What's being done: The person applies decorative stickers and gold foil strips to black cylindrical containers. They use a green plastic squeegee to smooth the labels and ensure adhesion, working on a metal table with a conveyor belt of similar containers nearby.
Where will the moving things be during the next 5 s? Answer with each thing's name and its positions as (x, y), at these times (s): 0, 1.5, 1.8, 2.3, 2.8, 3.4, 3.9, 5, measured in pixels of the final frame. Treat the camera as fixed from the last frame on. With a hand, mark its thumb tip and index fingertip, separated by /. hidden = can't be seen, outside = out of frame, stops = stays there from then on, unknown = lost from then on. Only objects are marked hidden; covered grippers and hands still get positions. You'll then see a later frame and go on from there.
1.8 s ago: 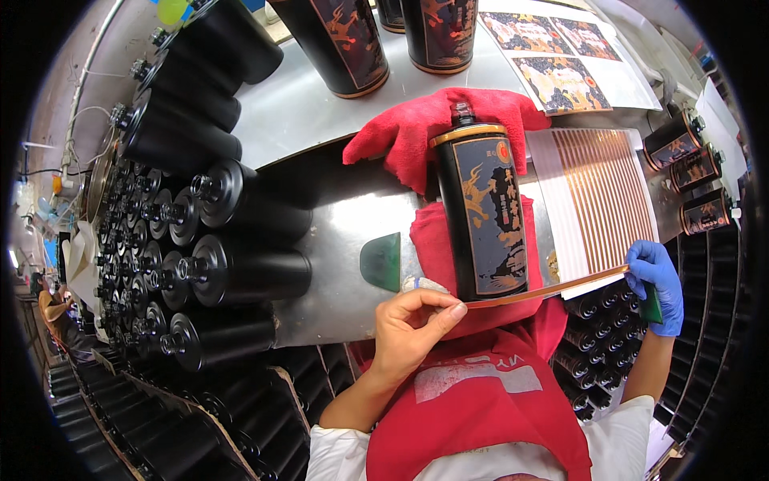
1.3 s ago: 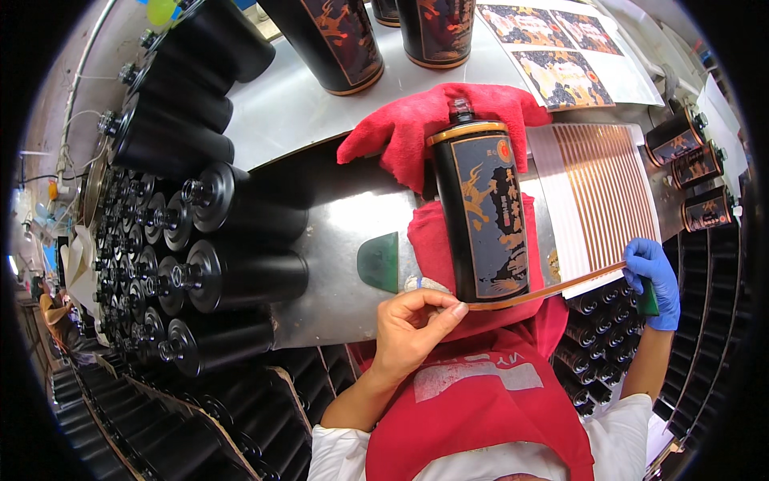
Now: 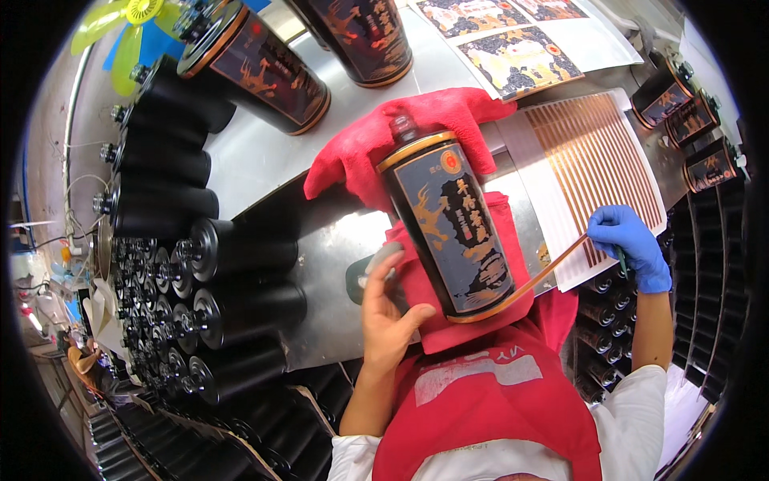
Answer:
black bottle with decorative label: (449, 226) (432, 228) (433, 228) (431, 229) (428, 229) (433, 229) (432, 228) (439, 230)
gold foil strip: (529, 286) (487, 317) (477, 320) (461, 321) (470, 319) (474, 314) stops
green plastic squeegee: (622, 260) (580, 325) (563, 319) (546, 344) (544, 338) (539, 342) (537, 341) (556, 275)
left hand: (449, 318)/(395, 251) (480, 308)/(450, 249) (486, 311)/(444, 245) (471, 320)/(405, 254) (473, 310)/(441, 254) (466, 316)/(414, 240) (462, 320)/(407, 239) (499, 311)/(426, 232)
right hand: (591, 231)/(594, 238) (529, 304)/(531, 300) (514, 296)/(518, 295) (496, 314)/(498, 310) (502, 298)/(504, 296) (493, 301)/(498, 302) (492, 297)/(497, 301) (562, 246)/(556, 240)

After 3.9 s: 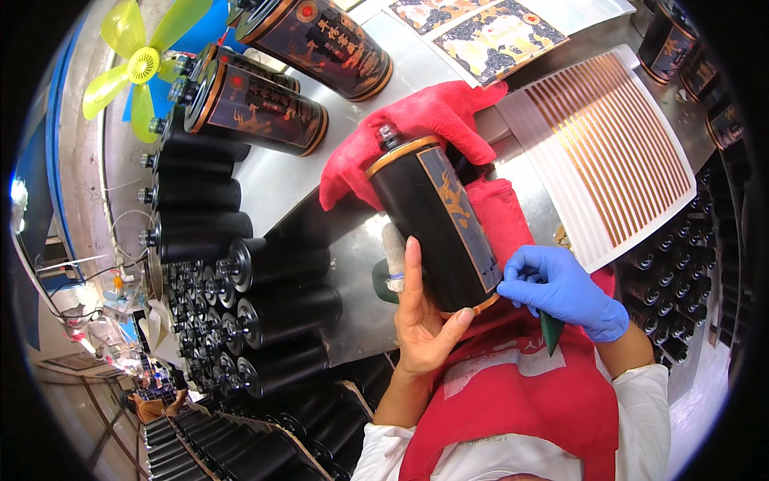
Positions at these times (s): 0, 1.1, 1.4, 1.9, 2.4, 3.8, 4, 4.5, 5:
black bottle with decorative label: (434, 225) (439, 225) (436, 224) (432, 227) (429, 224) (431, 229) (429, 229) (444, 221) (453, 218)
gold foil strip: (483, 305) (482, 304) (472, 309) (465, 311) (461, 311) (467, 311) (464, 311) (474, 305) (478, 302)
green plastic squeegee: (550, 331) (570, 259) (531, 307) (523, 315) (506, 317) (525, 292) (522, 305) (537, 299) (556, 315)
left hand: (470, 311)/(409, 237) (512, 301)/(421, 230) (492, 292)/(421, 231) (466, 299)/(409, 252) (471, 301)/(410, 245) (470, 302)/(400, 252) (455, 307)/(388, 272) (496, 319)/(506, 315) (469, 293)/(427, 259)
right hand: (501, 287)/(508, 290) (574, 228)/(569, 221) (528, 303)/(532, 276) (516, 305)/(519, 276) (505, 312)/(508, 281) (518, 283)/(522, 259) (521, 292)/(524, 264) (533, 285)/(535, 261) (547, 276)/(551, 279)

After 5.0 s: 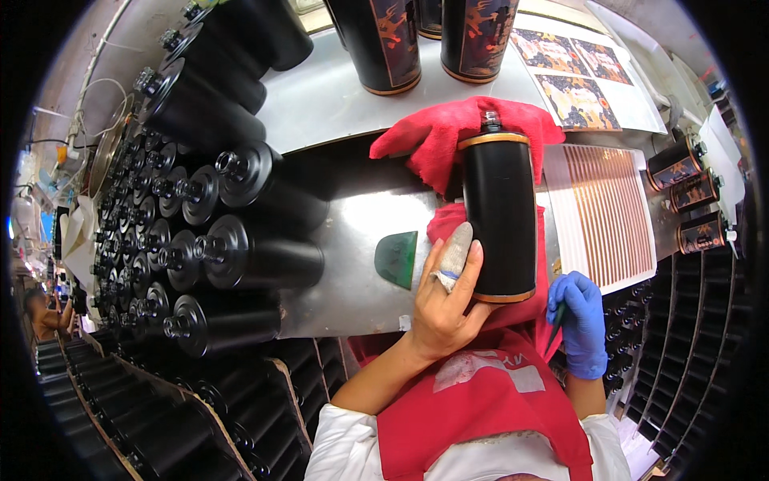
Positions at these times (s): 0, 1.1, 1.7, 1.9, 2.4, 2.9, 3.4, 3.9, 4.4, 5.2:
black bottle with decorative label: (499, 216) (484, 216) (481, 212) (484, 210) (486, 204) (481, 212) (471, 215) (468, 212) (460, 220) (473, 224)
gold foil strip: (503, 297) (484, 299) (479, 292) (484, 288) (482, 280) (484, 289) (476, 296) (468, 302) (452, 306) (477, 303)
green plastic squeegee: (556, 325) (523, 336) (527, 337) (538, 336) (545, 338) (561, 299) (543, 294) (550, 298) (526, 318) (581, 207)
left hand: (485, 289)/(476, 242) (485, 290)/(484, 248) (486, 287)/(485, 246) (498, 289)/(488, 243) (502, 293)/(480, 240) (495, 291)/(479, 246) (503, 311)/(526, 301) (493, 299)/(502, 245) (480, 294)/(446, 237) (491, 296)/(458, 222)
right hand: (556, 290)/(558, 294) (511, 296)/(534, 274) (518, 288)/(531, 276) (531, 282)/(534, 272) (535, 280)/(539, 270) (570, 250)/(558, 250) (547, 281)/(547, 256) (548, 300)/(556, 274) (533, 306)/(541, 284) (572, 161)/(560, 167)

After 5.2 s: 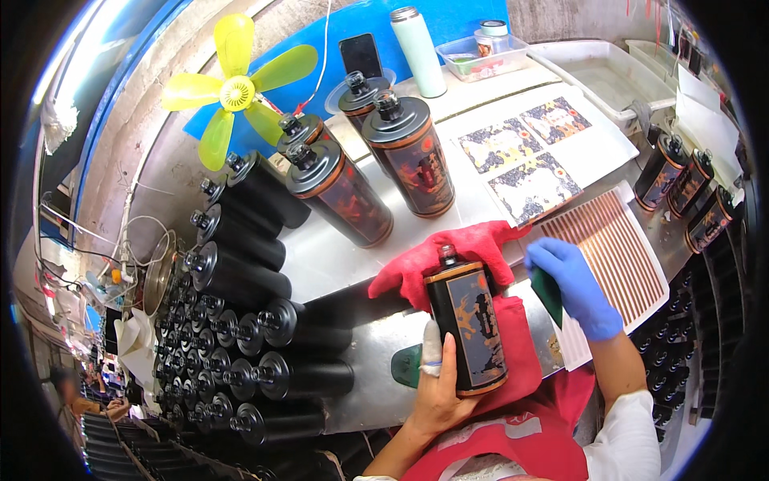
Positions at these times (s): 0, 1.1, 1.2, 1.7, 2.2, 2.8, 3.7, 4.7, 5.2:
black bottle with decorative label: (466, 327) (492, 369) (518, 377) (606, 237) (296, 234) (289, 227) (284, 223) stops
gold foil strip: (483, 388) hidden hidden (580, 293) (331, 283) (323, 257) stops
green plastic squeegee: (547, 292) (578, 370) (591, 396) (675, 262) (281, 202) (284, 228) (583, 253) (637, 223) (613, 313)
black cylindrical bottle: (305, 331) (305, 331) (305, 331) (305, 331) (305, 331) (314, 325) (470, 322) stops
decorative label sticker: (533, 188) (533, 188) (533, 188) (533, 188) (533, 188) (533, 188) (533, 188) (605, 196) (561, 291)
left hand: (487, 383)/(438, 337) (466, 382)/(437, 343) (474, 382)/(457, 346) (408, 370)/(386, 347) (292, 359)/(259, 345) (298, 323)/(288, 329) (468, 337)/(428, 296) (480, 337)/(447, 297) (472, 329)/(458, 296)
right hand: (529, 256)/(522, 263) (562, 351)/(559, 332) (589, 368)/(587, 346) (653, 185)/(657, 182) (222, 175)/(248, 161) (244, 208)/(261, 192) (576, 206)/(567, 211) (630, 174)/(631, 161) (591, 268)/(591, 254)

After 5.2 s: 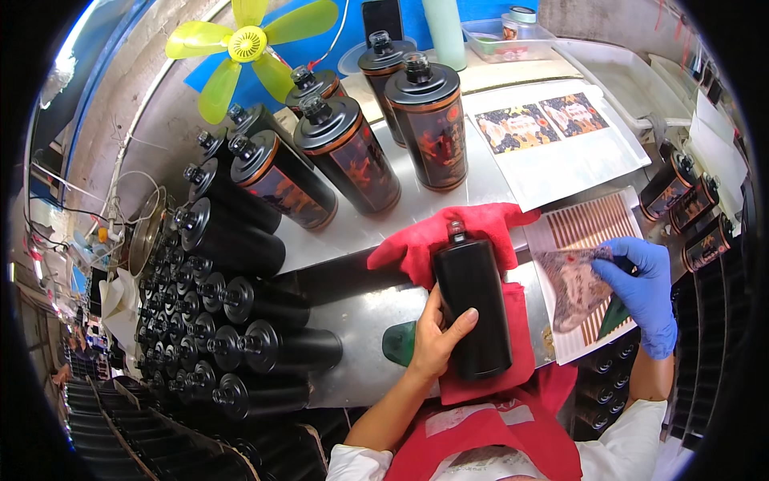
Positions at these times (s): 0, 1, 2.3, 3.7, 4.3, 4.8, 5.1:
green plastic squeegee: (615, 313) (591, 374) (561, 434) (518, 310) (515, 306) (543, 380) (540, 386)
decorative label sticker: (574, 284) (550, 350) (514, 402) (477, 309) stops
left hand: (475, 312)/(462, 276) (476, 306)/(454, 274) (473, 406)/(468, 399) (437, 272)/(434, 271) (438, 269)/(433, 270) (463, 361)/(456, 357) (460, 362)/(455, 367)
right hand: (600, 265)/(601, 252) (565, 340)/(566, 326) (546, 393)/(549, 387) (495, 259)/(497, 257) (491, 257)/(493, 256) (511, 344)/(516, 342) (510, 350)/(518, 351)

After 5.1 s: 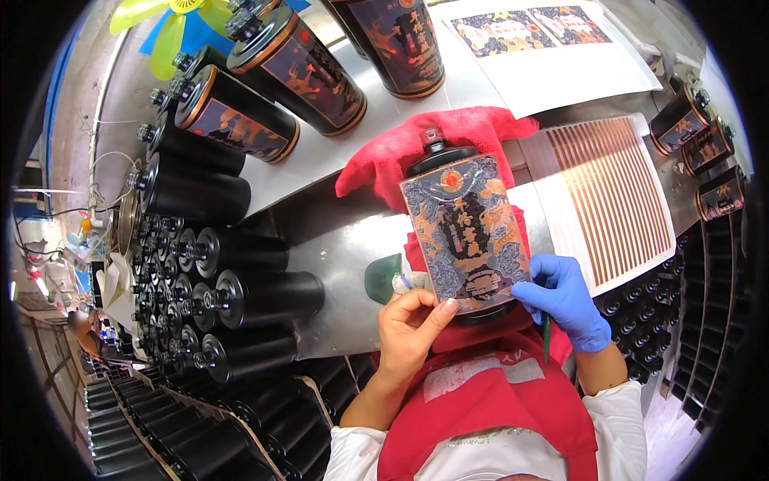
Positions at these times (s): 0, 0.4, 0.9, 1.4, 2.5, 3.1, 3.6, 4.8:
green plastic squeegee: (547, 335) (544, 335) (534, 324) (520, 304) (532, 359) (593, 281) (444, 146) (498, 222)
green plastic squeegee: (381, 279) (381, 279) (381, 279) (381, 279) (381, 279) (381, 279) (381, 279) (418, 228)
decorative label sticker: (466, 234) (465, 236) (466, 236) (464, 235) (484, 226) (475, 229) (463, 239) (469, 248)
left hand: (451, 303)/(446, 310) (453, 303)/(446, 309) (446, 279)/(401, 225) (471, 246)/(409, 187) (473, 309)/(471, 281) (474, 312)/(438, 280) (452, 312)/(418, 267) (426, 211)/(400, 202)
right hand: (511, 289)/(521, 290) (509, 290)/(522, 289) (513, 273)/(524, 213) (468, 266)/(480, 164) (501, 314)/(517, 240) (607, 219)/(571, 238) (460, 164)/(449, 140) (503, 207)/(508, 172)

